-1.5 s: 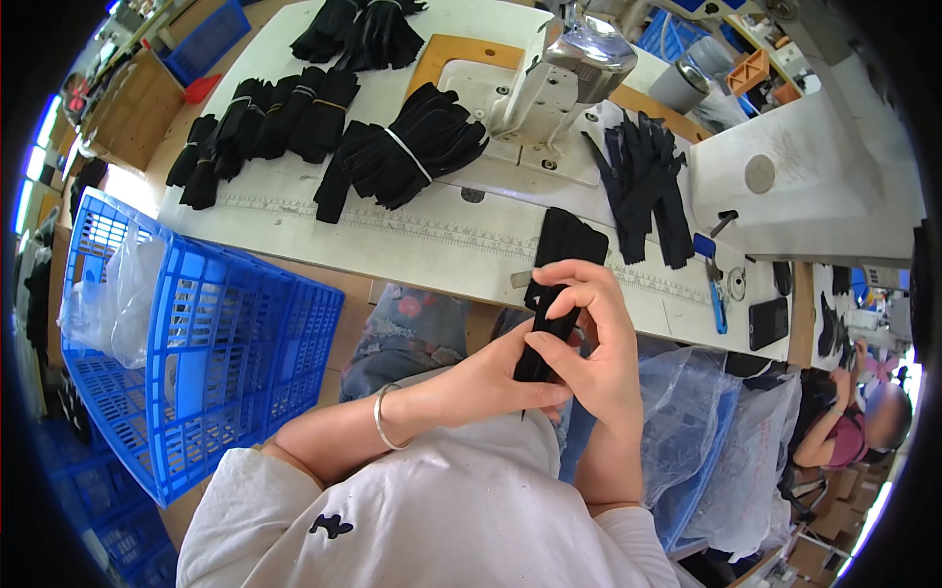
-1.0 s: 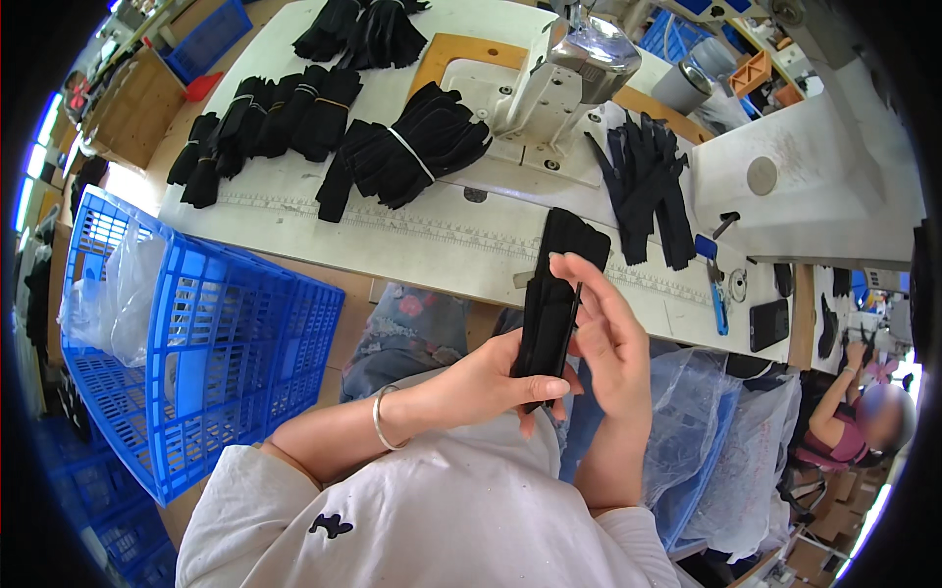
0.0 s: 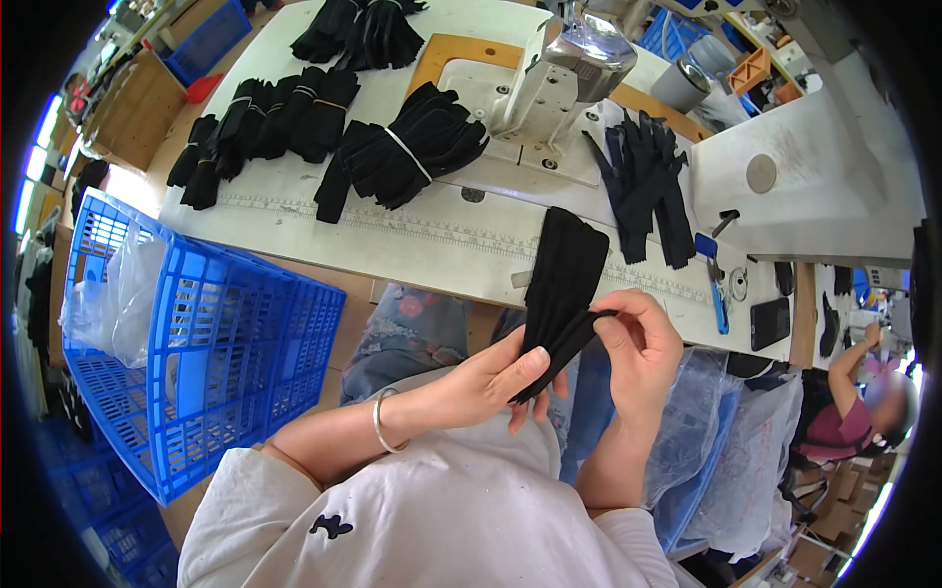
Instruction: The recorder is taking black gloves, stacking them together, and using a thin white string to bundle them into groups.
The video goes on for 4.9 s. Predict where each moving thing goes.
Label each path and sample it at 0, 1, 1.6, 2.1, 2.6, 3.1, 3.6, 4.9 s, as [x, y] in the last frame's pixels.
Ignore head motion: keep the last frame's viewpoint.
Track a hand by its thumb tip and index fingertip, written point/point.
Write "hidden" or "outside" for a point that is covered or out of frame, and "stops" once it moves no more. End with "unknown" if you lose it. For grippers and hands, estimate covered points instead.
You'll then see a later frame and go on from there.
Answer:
short stack of black fabric strips: [562, 297] [544, 266] [551, 271] [550, 272] [586, 299] [567, 300] [582, 321] [493, 272]
thin white elastic string: hidden hidden hidden hidden hidden hidden [748, 276] [594, 308]
left hand: [546, 349]/[568, 343] [522, 267]/[543, 282] [547, 273]/[563, 281] [526, 268]/[546, 265] [577, 311]/[581, 276] [567, 326]/[575, 312] [580, 353]/[583, 335] [519, 295]/[513, 272]
right hand: [584, 325]/[589, 309] [588, 264]/[600, 224] [563, 265]/[581, 231] [546, 263]/[556, 231] [583, 268]/[587, 228] [709, 267]/[711, 255] [723, 281]/[728, 275] [638, 286]/[618, 308]

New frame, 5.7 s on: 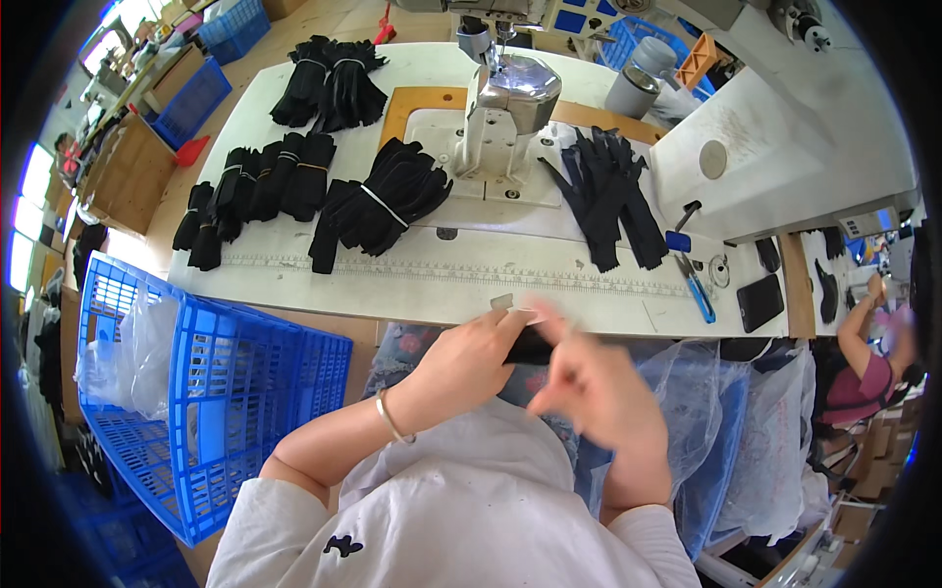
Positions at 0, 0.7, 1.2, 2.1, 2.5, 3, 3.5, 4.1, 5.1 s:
short stack of black fabric strips: [530, 347] [518, 312] [538, 339] [664, 241] [670, 255] stops
thin white elastic string: [525, 312] [534, 339] [532, 345] [632, 282] [670, 255] stops
large black fabric bundle with white band: [389, 198] [389, 198] [389, 198] [406, 192] [427, 235] [439, 237] [418, 233] [350, 195] [350, 195]
thick stack of long black fabric strips: hidden hidden hidden hidden hidden hidden [494, 250] [525, 272] [511, 274]
left hand: [513, 370]/[527, 324] [508, 332]/[524, 320] [514, 353]/[520, 322] [414, 236]/[375, 161] [422, 285]/[399, 203] [432, 290]/[432, 218] [434, 288]/[429, 241] [438, 238]/[429, 182] [536, 326]/[540, 266]
right hand: [532, 390]/[533, 319] [619, 369]/[590, 374] [542, 410]/[549, 322] [614, 283]/[656, 243] [434, 283]/[454, 221] [440, 297]/[439, 255] [527, 263]/[525, 233] [544, 276]/[544, 248] [530, 291]/[546, 253]

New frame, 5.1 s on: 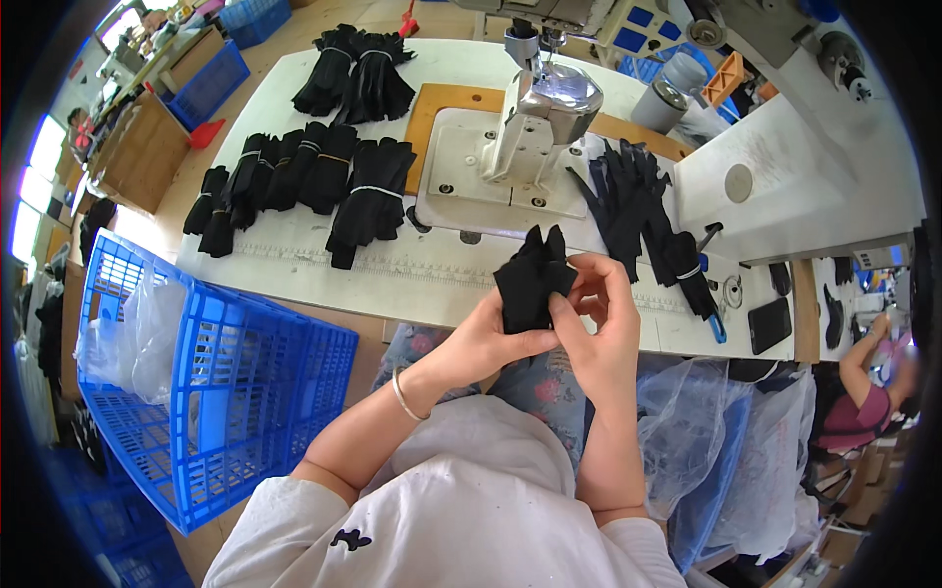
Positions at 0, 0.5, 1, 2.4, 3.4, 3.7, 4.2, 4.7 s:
thick stack of long black fabric strips: [533, 282] [554, 292] [545, 290] [585, 283] [527, 280] [531, 290] [528, 287] [552, 296]
left hand: [555, 336]/[562, 275] [542, 324]/[554, 282] [525, 304]/[539, 299] [569, 305]/[550, 227] [540, 294]/[557, 267] [539, 293]/[570, 277] [546, 309]/[558, 284] [557, 296]/[574, 295]
right hand: [551, 301]/[569, 264] [566, 298]/[583, 256] [591, 287]/[589, 253] [592, 274]/[583, 242] [590, 268]/[579, 258] [591, 271]/[584, 236] [592, 261]/[597, 245] [577, 284]/[586, 258]

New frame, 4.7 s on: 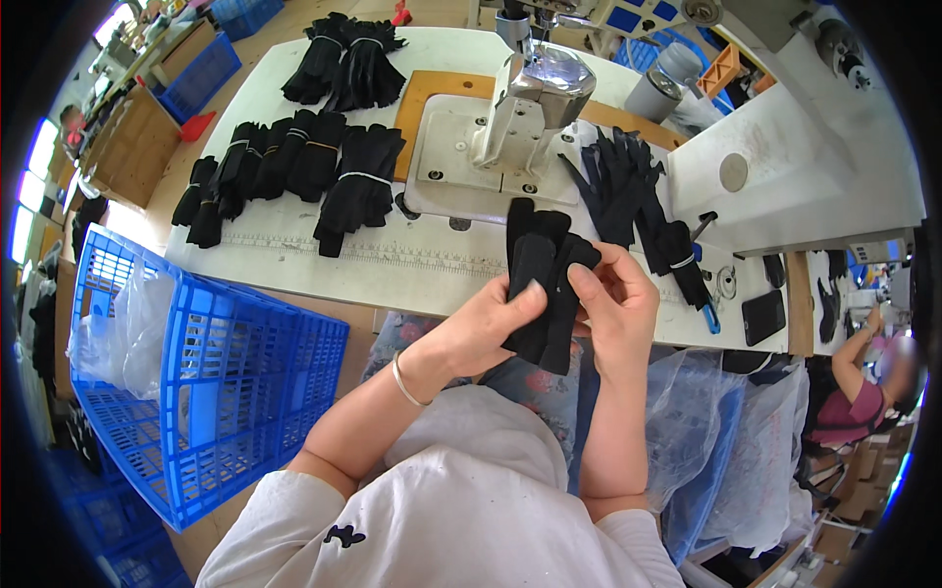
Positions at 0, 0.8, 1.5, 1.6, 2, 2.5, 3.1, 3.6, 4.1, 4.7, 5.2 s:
thick stack of long black fabric strips: [545, 284] [507, 269] [505, 266] [509, 266] [506, 266] [504, 265] [486, 259] [501, 268] [515, 272] [511, 274] [503, 271]
left hand: [549, 283]/[566, 283] [534, 293]/[540, 277] [523, 279]/[535, 276] [523, 276]/[534, 274] [527, 284]/[532, 272] [525, 279]/[531, 270] [503, 267]/[520, 252] [518, 288]/[534, 273] [533, 301]/[547, 286] [525, 289]/[537, 295] [516, 275]/[536, 304]
right hand: [570, 271]/[579, 246] [556, 279]/[574, 267] [569, 277]/[577, 267] [571, 278]/[576, 266] [565, 273]/[571, 264] [559, 268]/[561, 254] [583, 261]/[583, 241] [552, 275]/[534, 256] [558, 297]/[563, 288] [552, 286]/[564, 268] [553, 288]/[561, 261]

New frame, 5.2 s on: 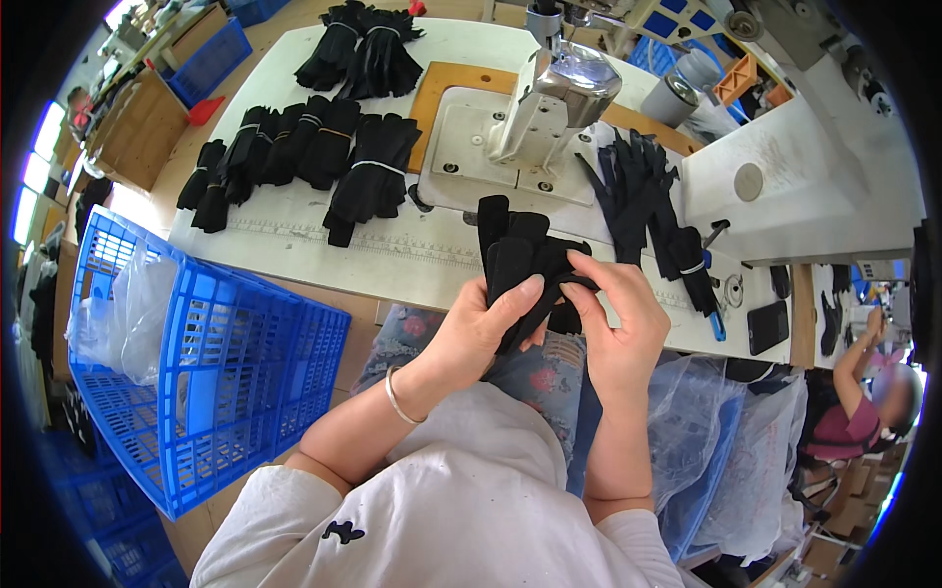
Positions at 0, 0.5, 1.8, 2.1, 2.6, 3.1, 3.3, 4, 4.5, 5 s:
thick stack of long black fabric strips: [518, 269] [519, 268] [514, 267] [486, 253] [511, 262] [520, 272] [527, 272] [541, 283] [551, 283] [528, 266]
small bunch of black fabric strips: hidden hidden [558, 309] [632, 315] [591, 295] stops
left hand: [532, 274]/[549, 303] [529, 267]/[550, 288] [522, 258]/[555, 276] [501, 244]/[527, 254] [507, 250]/[550, 258] [522, 266]/[558, 281] [518, 263]/[563, 277] [551, 308]/[543, 265] [561, 322]/[562, 278] [529, 272]/[565, 270]
right hand: [567, 288]/[577, 262] [573, 289]/[580, 275] [583, 306]/[599, 299] [648, 279]/[650, 264] [613, 259]/[623, 231] [553, 290]/[569, 272] [561, 287]/[570, 254] [558, 297]/[574, 286] [555, 301]/[574, 287] [633, 332]/[640, 313]

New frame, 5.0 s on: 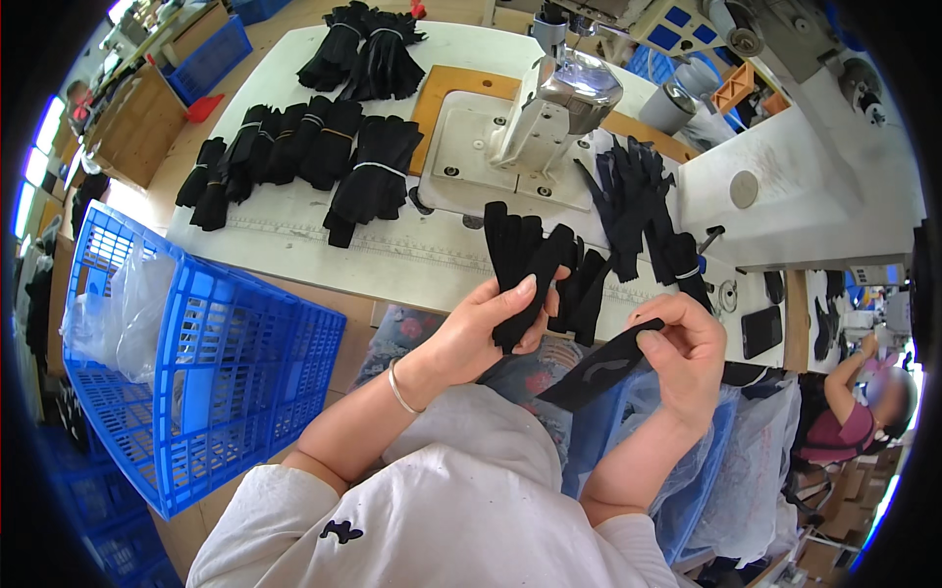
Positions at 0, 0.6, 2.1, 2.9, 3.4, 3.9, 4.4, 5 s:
thick stack of long black fabric strips: [527, 269] [545, 289] [516, 272] [521, 279] [534, 290] [539, 295] [538, 298] [534, 288]
left hand: [528, 275]/[563, 273] [538, 284]/[569, 306] [519, 263]/[553, 276] [525, 269]/[557, 283] [541, 293]/[564, 304] [540, 293]/[574, 303] [531, 288]/[569, 294] [535, 281]/[576, 293]
right hand: [629, 334]/[636, 316] [594, 298]/[594, 280] [583, 322]/[585, 311] [588, 311]/[586, 299] [572, 317]/[575, 312] [575, 322]/[583, 288] [570, 322]/[575, 309] [578, 319]/[585, 316]

